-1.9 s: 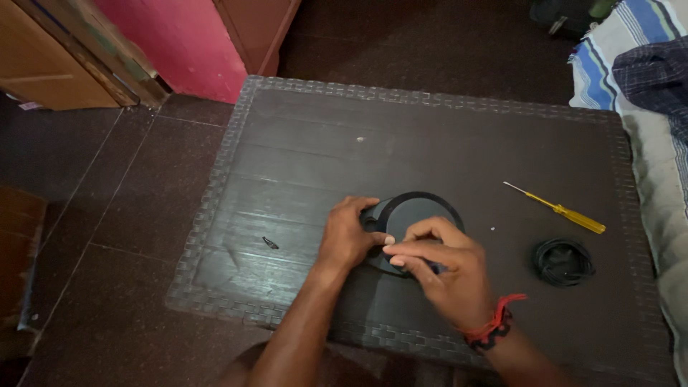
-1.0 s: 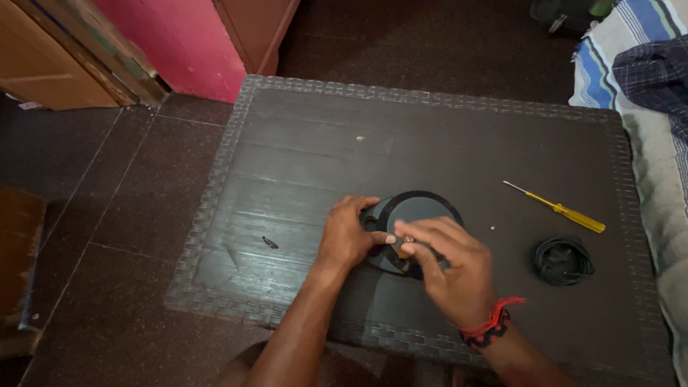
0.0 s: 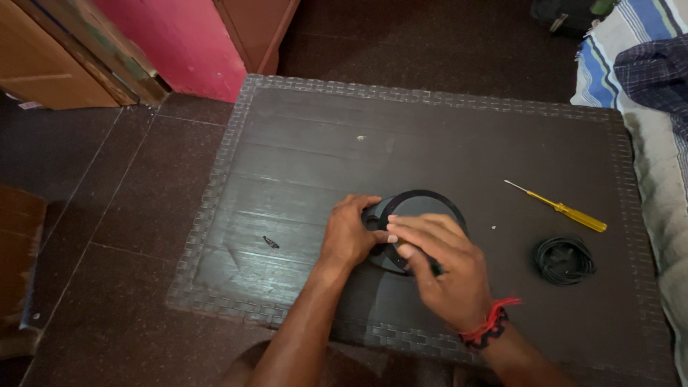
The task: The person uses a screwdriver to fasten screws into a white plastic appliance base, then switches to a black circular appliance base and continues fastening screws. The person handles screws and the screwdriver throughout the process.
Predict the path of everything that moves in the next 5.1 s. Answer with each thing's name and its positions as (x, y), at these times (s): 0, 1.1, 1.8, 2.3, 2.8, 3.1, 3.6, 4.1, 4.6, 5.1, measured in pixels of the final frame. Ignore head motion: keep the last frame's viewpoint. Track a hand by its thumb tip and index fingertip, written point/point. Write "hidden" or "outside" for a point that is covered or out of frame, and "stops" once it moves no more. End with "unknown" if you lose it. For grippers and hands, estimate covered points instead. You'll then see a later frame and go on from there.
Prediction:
black circular appliance base: (416, 231) (416, 232) (417, 229) (421, 231) (416, 236) (415, 243) (408, 241) (416, 227) (431, 236) (408, 236)
amber-handled tester screwdriver: (402, 249) (404, 251) (394, 279) (385, 301) (444, 295) (470, 292) (502, 289) (469, 254) (503, 234) (504, 246)
left hand: (393, 239)/(377, 197) (390, 238)/(376, 198) (389, 232)/(377, 195) (384, 267)/(389, 200) (404, 272)/(388, 201) (408, 279)/(393, 201) (422, 288)/(409, 199) (437, 277)/(417, 189) (457, 272)/(420, 209) (434, 272)/(419, 203)
right hand: (400, 250)/(391, 230) (405, 247)/(390, 229) (394, 251)/(389, 231) (408, 251)/(390, 238) (396, 266)/(385, 238) (405, 259)/(394, 232) (543, 238)/(536, 220) (464, 231)/(453, 237) (477, 238)/(473, 221) (544, 216)/(560, 190)

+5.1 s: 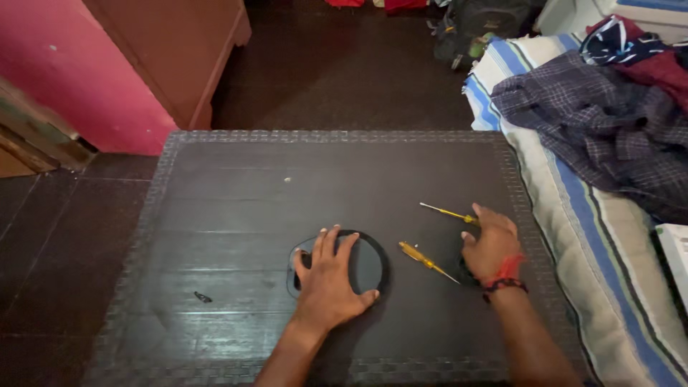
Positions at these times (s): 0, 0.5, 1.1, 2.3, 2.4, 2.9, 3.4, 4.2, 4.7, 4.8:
black circular appliance base: (342, 267) (338, 264) (349, 271) (337, 286) (337, 286) (337, 286) (337, 286) (358, 273) (354, 262) (352, 259)
yellow screwdriver with long sleeved shaft: (464, 218) (474, 202) (428, 234) (336, 239) (331, 242) (368, 232) (385, 227) (413, 233) (398, 234) (394, 241)
left hand: (375, 298)/(354, 234) (370, 297)/(361, 231) (369, 262)/(345, 235) (335, 230)/(341, 228) (319, 225)/(323, 221) (246, 226)/(244, 218) (279, 223)/(273, 210) (397, 319)/(368, 231) (390, 290)/(353, 221) (387, 290)/(354, 220)
right hand: (465, 231)/(473, 206) (480, 211)/(480, 206) (424, 246)/(423, 238) (338, 238)/(339, 213) (343, 240)/(340, 215) (367, 236)/(367, 224) (393, 237)/(388, 218) (418, 242)/(410, 238) (401, 245)/(395, 250) (400, 243)/(395, 245)

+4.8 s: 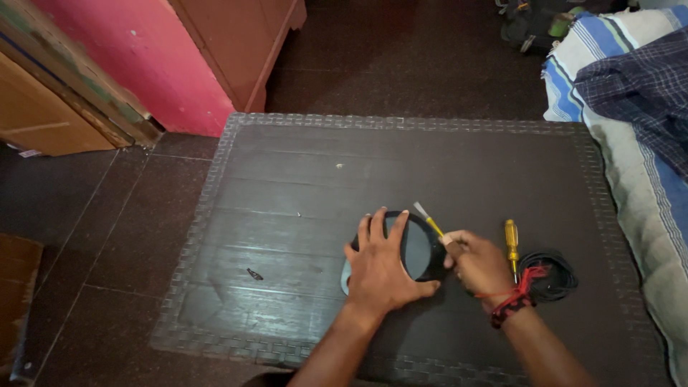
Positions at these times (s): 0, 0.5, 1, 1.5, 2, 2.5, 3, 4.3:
black circular appliance base: (400, 254) (392, 267) (385, 274) (381, 285) stops
yellow screwdriver with long sleeved shaft: (443, 236) (465, 229) (466, 247) (484, 237) (474, 237) (456, 238) (449, 241) (427, 249)
left hand: (434, 288)/(401, 212) (387, 248)/(360, 215) (377, 257)/(374, 226) (367, 272)/(365, 240) (370, 273)/(368, 243) (419, 290)/(399, 234) (421, 305)/(399, 243) (424, 287)/(400, 244)
right hand: (448, 239)/(442, 241) (456, 228)/(458, 220) (465, 227)/(463, 217) (488, 221)/(487, 214) (473, 226)/(474, 219) (450, 233)/(450, 223) (440, 240)/(440, 227) (429, 236)/(418, 225)

